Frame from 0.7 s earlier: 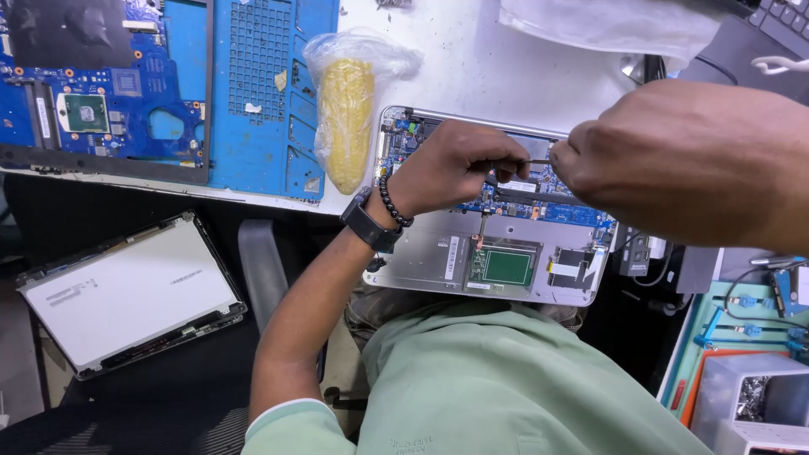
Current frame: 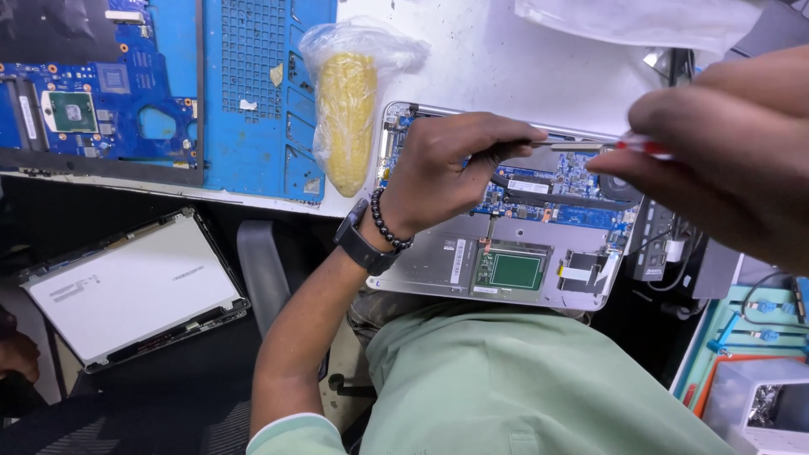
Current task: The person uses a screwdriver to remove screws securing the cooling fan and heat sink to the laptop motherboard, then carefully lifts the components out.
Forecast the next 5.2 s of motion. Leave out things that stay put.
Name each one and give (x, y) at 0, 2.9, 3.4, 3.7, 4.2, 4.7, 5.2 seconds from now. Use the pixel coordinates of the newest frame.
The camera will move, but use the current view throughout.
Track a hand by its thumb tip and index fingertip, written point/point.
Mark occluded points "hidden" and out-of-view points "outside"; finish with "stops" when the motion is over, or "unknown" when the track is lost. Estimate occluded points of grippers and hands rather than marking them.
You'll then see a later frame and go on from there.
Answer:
red-handled screwdriver: (594, 147) hidden hidden hidden (654, 236) (618, 124) (576, 124)
left hand: (517, 149)/(539, 139) (395, 157)/(411, 148) (417, 151)/(407, 172) (398, 158)/(409, 166) (409, 161)/(413, 172) (433, 139)/(416, 135) (415, 129)/(408, 142)

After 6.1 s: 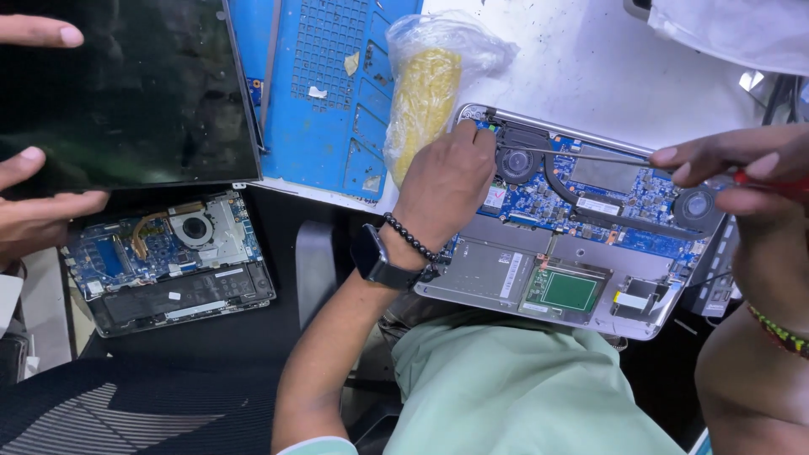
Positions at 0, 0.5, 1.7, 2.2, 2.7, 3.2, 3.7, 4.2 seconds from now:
red-handled screwdriver: (645, 162) (603, 164) (577, 169) (614, 189) (553, 180) (572, 182) (612, 185) (580, 198)
left hand: (485, 155)/(481, 164) (481, 157)/(478, 167) (510, 171)/(545, 159) (544, 185)/(556, 163) (542, 173)/(556, 149) (565, 181)/(538, 170) (558, 185)/(561, 170) (554, 182)/(553, 169)
right hand: (741, 179)/(752, 168) (677, 216)/(654, 196) (666, 200)/(649, 192) (642, 258)/(671, 160) (688, 276)/(627, 244) (612, 183)/(733, 242) (642, 256)/(688, 171) (665, 263)/(622, 196)

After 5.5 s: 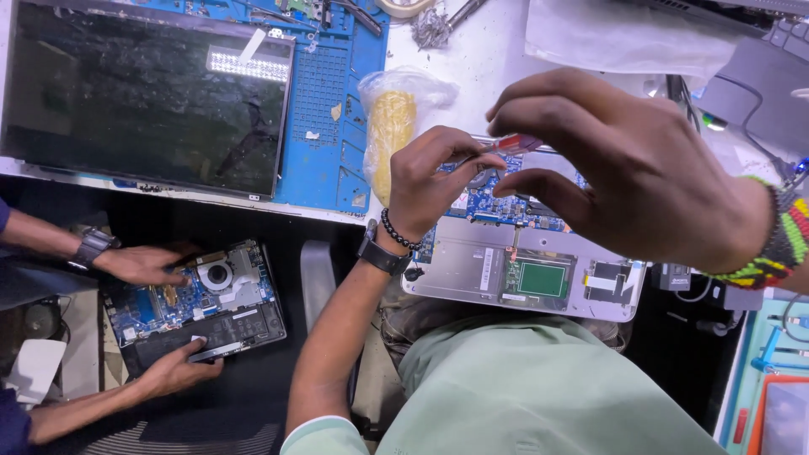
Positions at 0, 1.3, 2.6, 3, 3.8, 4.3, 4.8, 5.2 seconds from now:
red-handled screwdriver: (501, 147) (529, 144) (566, 152) (577, 156) (584, 158) (629, 172) (696, 183) (705, 178)
left hand: (503, 164)/(489, 155) (464, 170)/(460, 157) (451, 152)/(453, 161) (439, 151)/(444, 164) (449, 151)/(446, 167) (450, 148)/(447, 160) (448, 143)/(443, 152) (459, 143)/(441, 159)
right hand: (501, 183)/(498, 129) (569, 145)/(560, 151) (614, 151)/(602, 158) (623, 153)/(611, 158) (633, 156)/(619, 161) (688, 174)/(672, 173) (760, 184)/(733, 189) (770, 184)/(735, 185)

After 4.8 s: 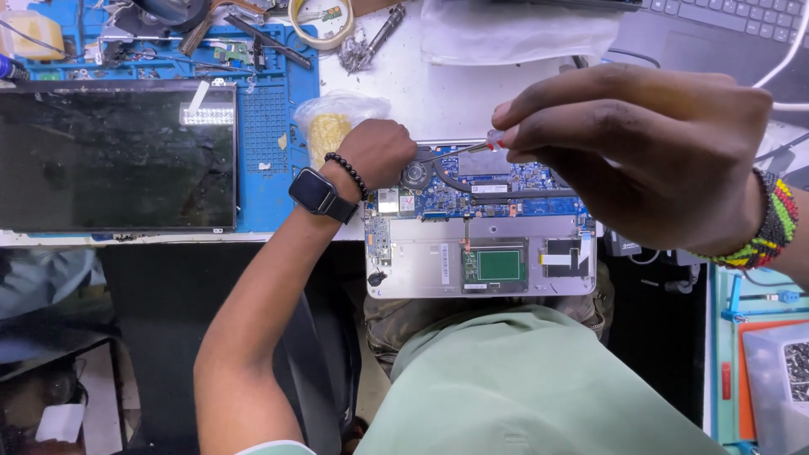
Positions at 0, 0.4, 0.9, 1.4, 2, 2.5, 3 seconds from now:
red-handled screwdriver: (480, 145) (493, 140) (499, 141) (493, 149) (504, 168) (574, 163) hidden
left hand: (391, 154)/(387, 163) (400, 153)/(384, 170) (402, 160)/(392, 170) (317, 203)/(314, 206) (298, 218)/(302, 214) (328, 237)/(344, 229) (429, 191)/(415, 162)
right hand: (522, 136)/(510, 145) (536, 136)/(521, 142) (544, 132)/(531, 141) (557, 149)/(554, 132) (556, 182)/(551, 160) (630, 192)/(645, 172) unknown

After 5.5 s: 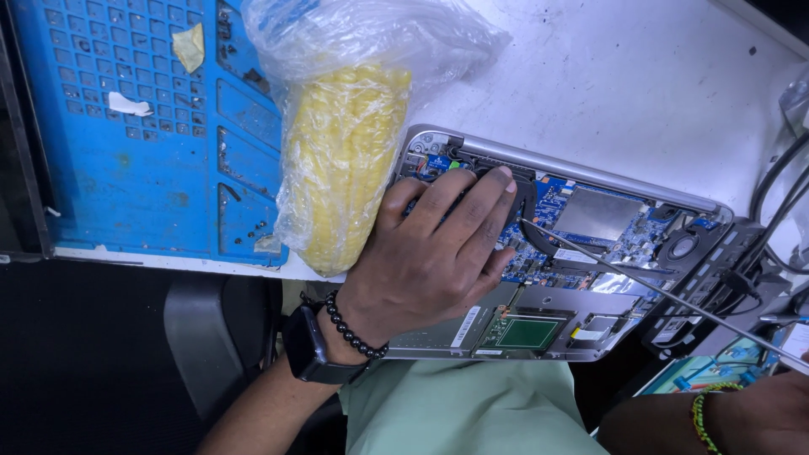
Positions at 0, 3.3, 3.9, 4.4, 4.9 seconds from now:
red-handled screwdriver: hidden hidden (744, 338) (745, 359) (783, 365)
left hand: (513, 246)/(508, 189) (601, 276)/(722, 301) (606, 284)/(686, 341) (592, 294)/(692, 348) (611, 281)/(686, 333)

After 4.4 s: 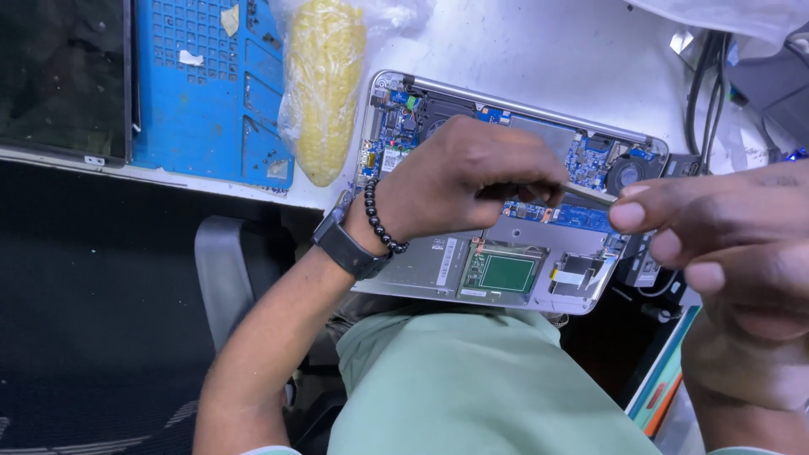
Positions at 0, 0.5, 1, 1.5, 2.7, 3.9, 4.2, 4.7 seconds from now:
red-handled screwdriver: (594, 196) (634, 208) (578, 194) (619, 198) (611, 187) (628, 174) (624, 195) (627, 175)
left hand: (501, 185)/(557, 194) (517, 178)/(557, 191) (508, 182)/(559, 197) (514, 175)/(559, 186) (511, 170)/(554, 185) (545, 173)/(569, 159) (561, 182)/(545, 175) (575, 200)/(567, 167)
right hand: (747, 251)/(706, 272) (697, 261)/(712, 207) (683, 285)/(690, 281) (711, 264)/(707, 213) (711, 261)/(711, 175) (724, 209)/(748, 160) (747, 297)/(690, 243) (756, 183)/(707, 152)

